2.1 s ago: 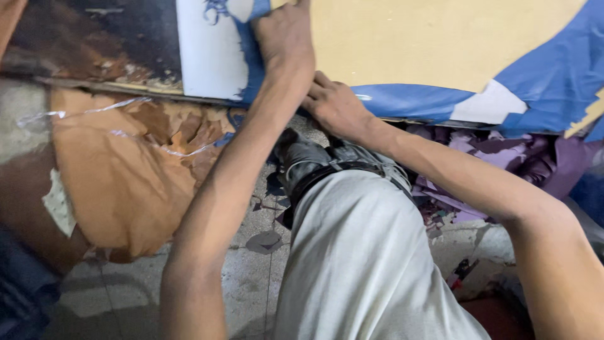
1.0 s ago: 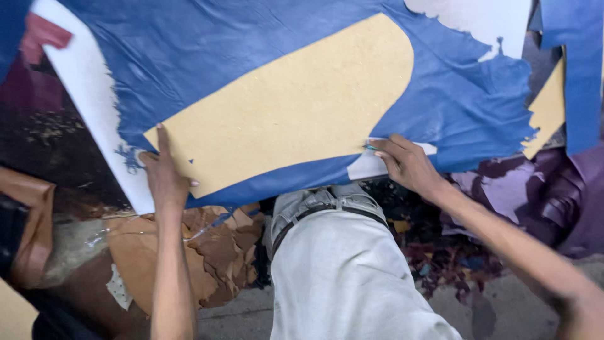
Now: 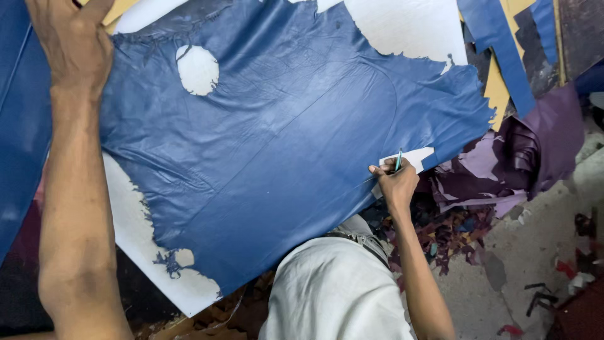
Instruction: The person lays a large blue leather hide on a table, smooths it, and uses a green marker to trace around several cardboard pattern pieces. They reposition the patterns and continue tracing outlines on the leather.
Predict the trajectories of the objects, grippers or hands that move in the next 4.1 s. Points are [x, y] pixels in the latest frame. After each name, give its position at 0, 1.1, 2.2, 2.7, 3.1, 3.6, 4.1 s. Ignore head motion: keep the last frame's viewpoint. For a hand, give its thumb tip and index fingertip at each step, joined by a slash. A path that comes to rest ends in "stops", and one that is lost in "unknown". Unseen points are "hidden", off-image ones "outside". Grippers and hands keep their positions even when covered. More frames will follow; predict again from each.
sleeve-shaped blue leather piece: [293, 165] [295, 178] [305, 105] outside outside outside hidden
green pen-like tool: [398, 161] [411, 154] [434, 53] [402, 71] [380, 83] [356, 96] [361, 75]
right hand: [372, 167]/[387, 166] [390, 147]/[393, 148] [419, 25]/[425, 42] unknown

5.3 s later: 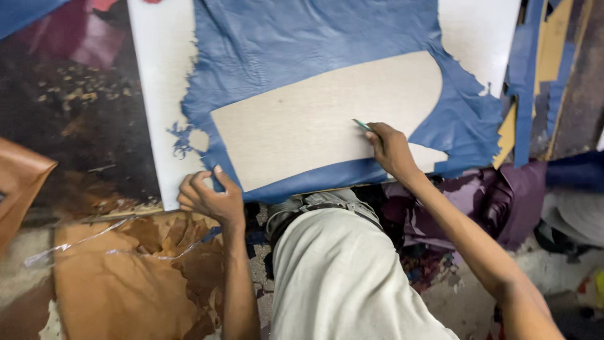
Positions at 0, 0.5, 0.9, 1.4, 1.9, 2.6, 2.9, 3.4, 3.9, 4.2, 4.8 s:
large blue leather hide: [316, 47] [322, 44] [330, 39] [304, 50] [329, 37] [327, 41] [327, 41] [327, 41] [327, 41] [327, 41] [312, 39]
green pen-like tool: [362, 126] [393, 147] [395, 118] [400, 118] [405, 113] [524, 99] [515, 103] [547, 116] [467, 103] [409, 94] [323, 130]
long narrow cardboard pattern with a hole: [531, 70] [531, 70] [531, 70] [531, 70] [531, 70] [531, 70] [517, 71] [546, 81] [484, 48] [343, 81] [291, 128]
long blue leather strip: [525, 85] [525, 85] [525, 85] [525, 85] [525, 85] [525, 85] [522, 90] [533, 96] [474, 76] [352, 106] [301, 143]
left hand: [216, 168]/[210, 176] [202, 135]/[198, 142] [280, 157]/[262, 131] [373, 165]/[357, 129] [375, 153]/[360, 123] [331, 170]/[316, 148] [323, 174]/[308, 152] [333, 163]/[327, 140] [342, 155]/[335, 133] [274, 158]/[256, 140] [192, 151]/[160, 138]
right hand: [364, 138]/[364, 128] [375, 155]/[385, 154] [385, 114]/[391, 120] [388, 114]/[398, 118] [392, 113]/[398, 113] [496, 103]/[524, 93] [487, 112]/[516, 104] [520, 112]/[531, 113] [476, 90]/[484, 87] [398, 106]/[399, 101] [320, 141]/[316, 121]

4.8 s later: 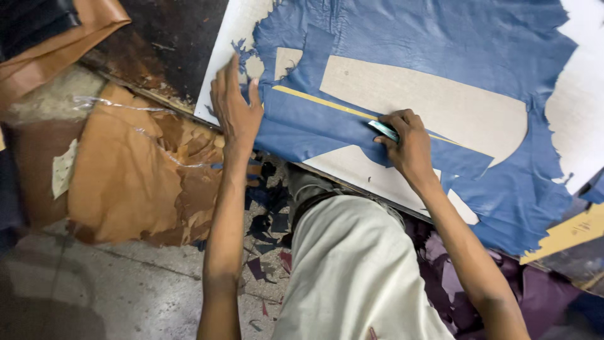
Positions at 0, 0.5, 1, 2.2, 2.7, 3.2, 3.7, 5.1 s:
large blue leather hide: [425, 38] [425, 25] [425, 47] [428, 59] [442, 50] [442, 50] [442, 50] [433, 65]
green pen-like tool: [383, 130] [377, 132] [555, 178] [393, 132] [500, 175] [481, 175] [486, 190] [461, 155]
long narrow cardboard pattern with a hole: [354, 111] [355, 120] [367, 137] [375, 138] [380, 132] [353, 127] [346, 124] [364, 140]
long blue leather strip: [354, 132] [341, 143] hidden hidden [500, 45] [500, 45] [500, 45] hidden
left hand: [255, 83]/[235, 57] outside [247, 112]/[238, 100] [248, 77]/[241, 83] [273, 122]/[271, 109] [254, 114]/[252, 103] [246, 114]/[246, 105] [223, 83]/[221, 86]
right hand: [374, 139]/[381, 119] [387, 145]/[387, 126] [531, 167]/[540, 167] [392, 127]/[395, 134] [473, 165]/[491, 170] [466, 165]/[475, 165] [470, 179]/[473, 170] [459, 152]/[457, 160]

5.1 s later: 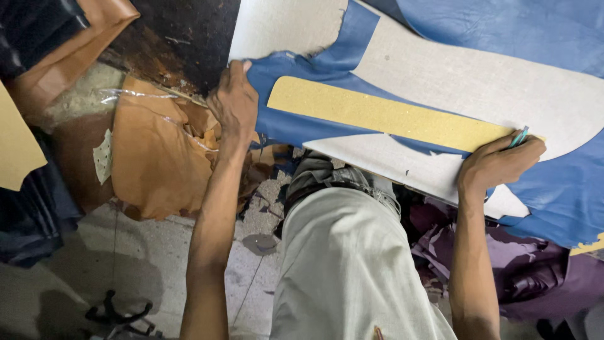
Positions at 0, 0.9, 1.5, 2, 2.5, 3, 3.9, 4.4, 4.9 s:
large blue leather hide: [500, 28] [515, 14] [515, 14] outside [451, 2] [451, 2] [511, 7] [486, 12] [367, 83]
green pen-like tool: [519, 138] [526, 161] [536, 154] [553, 173] [533, 175] [525, 176] outside outside [517, 148]
long narrow cardboard pattern with a hole: [401, 119] [385, 111] [377, 112] [396, 117] [395, 117] [395, 118] [393, 123] [379, 127] [365, 126]
left hand: [242, 64]/[241, 67] [263, 105]/[258, 91] [261, 108]/[258, 88] [270, 113]/[268, 98] [265, 109]/[265, 97] [402, 132]/[420, 127] [471, 165]/[500, 153] [458, 175]/[490, 163] [465, 197]/[491, 177]
right hand: [517, 135]/[514, 144] [503, 148]/[515, 146] [514, 145]/[518, 158] [544, 158]/[546, 161] [510, 162]/[527, 166] [498, 166]/[506, 174] [595, 157]/outside [591, 153]/outside [507, 148]/[516, 151]

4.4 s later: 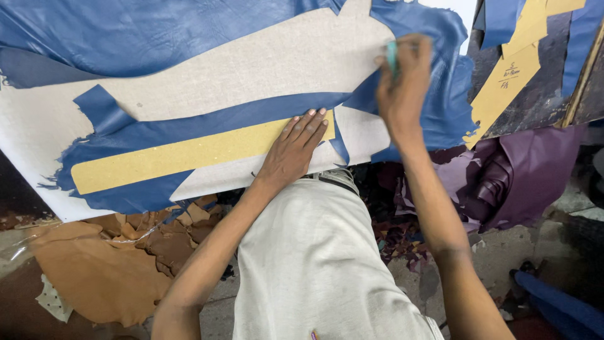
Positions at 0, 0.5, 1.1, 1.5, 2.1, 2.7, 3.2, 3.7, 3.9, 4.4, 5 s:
large blue leather hide: [160, 33] [161, 128] stops
green pen-like tool: [392, 59] [331, 96] [362, 130] [348, 106] [355, 118] [353, 114] [359, 105] [368, 103] [368, 103] [363, 104] [351, 108]
long narrow cardboard pattern with a hole: [203, 153] [201, 157] [206, 150] [197, 137] [201, 143] [211, 138] [224, 135] [230, 137] [230, 136] [220, 135] [210, 139]
left hand: [311, 146]/[325, 121] [333, 160]/[340, 130] [196, 158]/[197, 142] [108, 194]/[99, 182] [114, 191]/[102, 185] [120, 185]/[99, 180] [118, 189]/[102, 180] [123, 196]/[110, 186] [121, 193]/[107, 184] [115, 188]/[102, 178] [104, 189]/[88, 181]
right hand: [384, 65]/[389, 53] [325, 101]/[331, 100] [344, 123]/[345, 117] [331, 108]/[333, 91] [341, 117]/[343, 100] [334, 117]/[343, 104] [346, 116]/[350, 97] [358, 121]/[361, 109] [358, 120]/[363, 109] [350, 116]/[354, 104] [336, 117]/[346, 102]

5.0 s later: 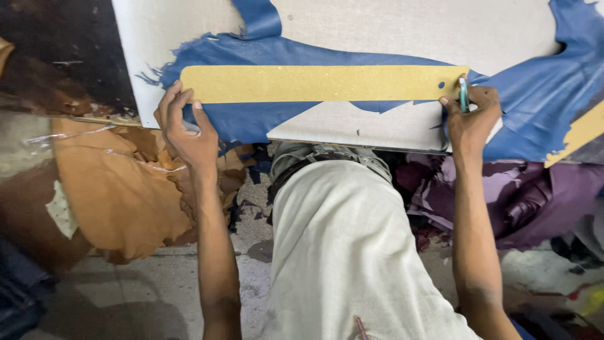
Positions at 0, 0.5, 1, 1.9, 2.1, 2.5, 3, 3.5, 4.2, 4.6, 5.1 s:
green pen-like tool: [463, 95] [445, 87] [445, 89] [474, 93] [473, 91] [481, 86] [486, 87] [470, 112] [460, 110] [478, 88] [503, 87]
long narrow cardboard pattern with a hole: [324, 83] [340, 82] [337, 87] [330, 76] [329, 76] [362, 79] [327, 78] [307, 81] [317, 80] [336, 77] [334, 77]
left hand: [195, 102]/[184, 88] [180, 49]/[175, 63] [167, 54]/[159, 67] [196, 99]/[189, 86] [196, 96]/[190, 86] [298, 149]/[292, 143] [202, 96]/[195, 85] [198, 102]/[195, 92] [188, 99]/[187, 90] [190, 106]/[192, 98] [204, 101]/[195, 83]
right hand: [442, 100]/[460, 88] [427, 104]/[451, 90] [427, 107]/[451, 94] [454, 98]/[463, 86] [452, 100]/[464, 90] [457, 101]/[477, 93] [461, 101]/[480, 92] [459, 98]/[462, 93] [456, 103]/[455, 98] [448, 101]/[469, 93] [468, 102]/[488, 90]

